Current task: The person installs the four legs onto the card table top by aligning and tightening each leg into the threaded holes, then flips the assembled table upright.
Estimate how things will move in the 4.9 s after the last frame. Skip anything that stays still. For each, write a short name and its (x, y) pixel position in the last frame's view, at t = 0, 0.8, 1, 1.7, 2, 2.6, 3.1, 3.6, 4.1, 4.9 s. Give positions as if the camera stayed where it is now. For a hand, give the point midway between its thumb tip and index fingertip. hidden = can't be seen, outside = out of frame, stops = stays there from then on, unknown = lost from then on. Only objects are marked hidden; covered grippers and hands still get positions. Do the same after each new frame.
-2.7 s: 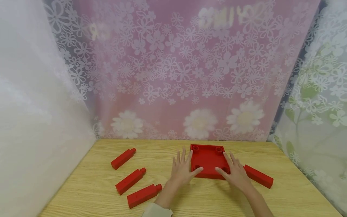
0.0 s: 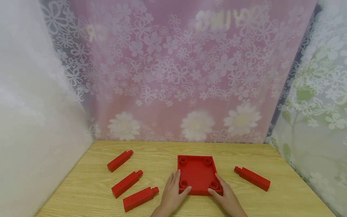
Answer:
red square table top: (198, 175) (196, 179) (195, 181) (193, 184) stops
left hand: (189, 177) (186, 182) (186, 183) (184, 188) (185, 186) (160, 186) (150, 192) (148, 195) (148, 194) (149, 191)
right hand: (214, 179) (213, 185) (213, 186) unknown

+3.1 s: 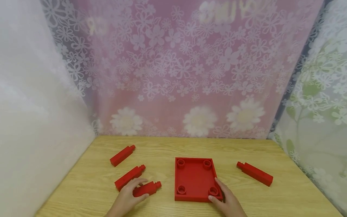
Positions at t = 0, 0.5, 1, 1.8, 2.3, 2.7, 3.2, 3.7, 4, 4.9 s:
red table leg: (144, 190) (144, 191) (143, 191) (145, 187) (149, 180) (153, 176) (157, 171) (161, 164) (163, 161) (167, 156)
left hand: (153, 187) (151, 189) (151, 188) (152, 185) (156, 178) (160, 173) (164, 168) (167, 163) (168, 160) (170, 155)

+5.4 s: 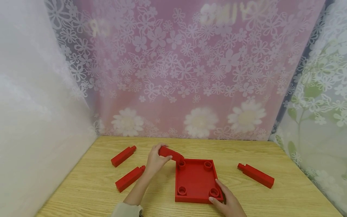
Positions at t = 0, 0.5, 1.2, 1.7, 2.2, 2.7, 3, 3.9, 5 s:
red table leg: (171, 154) (175, 151) (179, 152) (181, 153) stops
left hand: (174, 151) (178, 144) (183, 145) (186, 146) (188, 145) (187, 142) (187, 142) (189, 142) (191, 142)

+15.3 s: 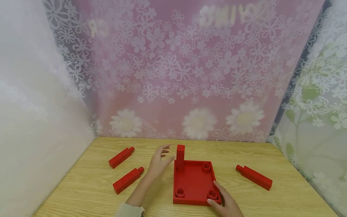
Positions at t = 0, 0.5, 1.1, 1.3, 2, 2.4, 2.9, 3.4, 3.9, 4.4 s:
red table leg: (128, 180) (128, 180) (128, 180) (128, 180) (129, 179) (129, 179) (129, 179) (133, 175) (142, 171) (153, 167)
left hand: (176, 150) (148, 160) (135, 172) (134, 174) (133, 178) (132, 178) (132, 178) (136, 175) (144, 171) (154, 167)

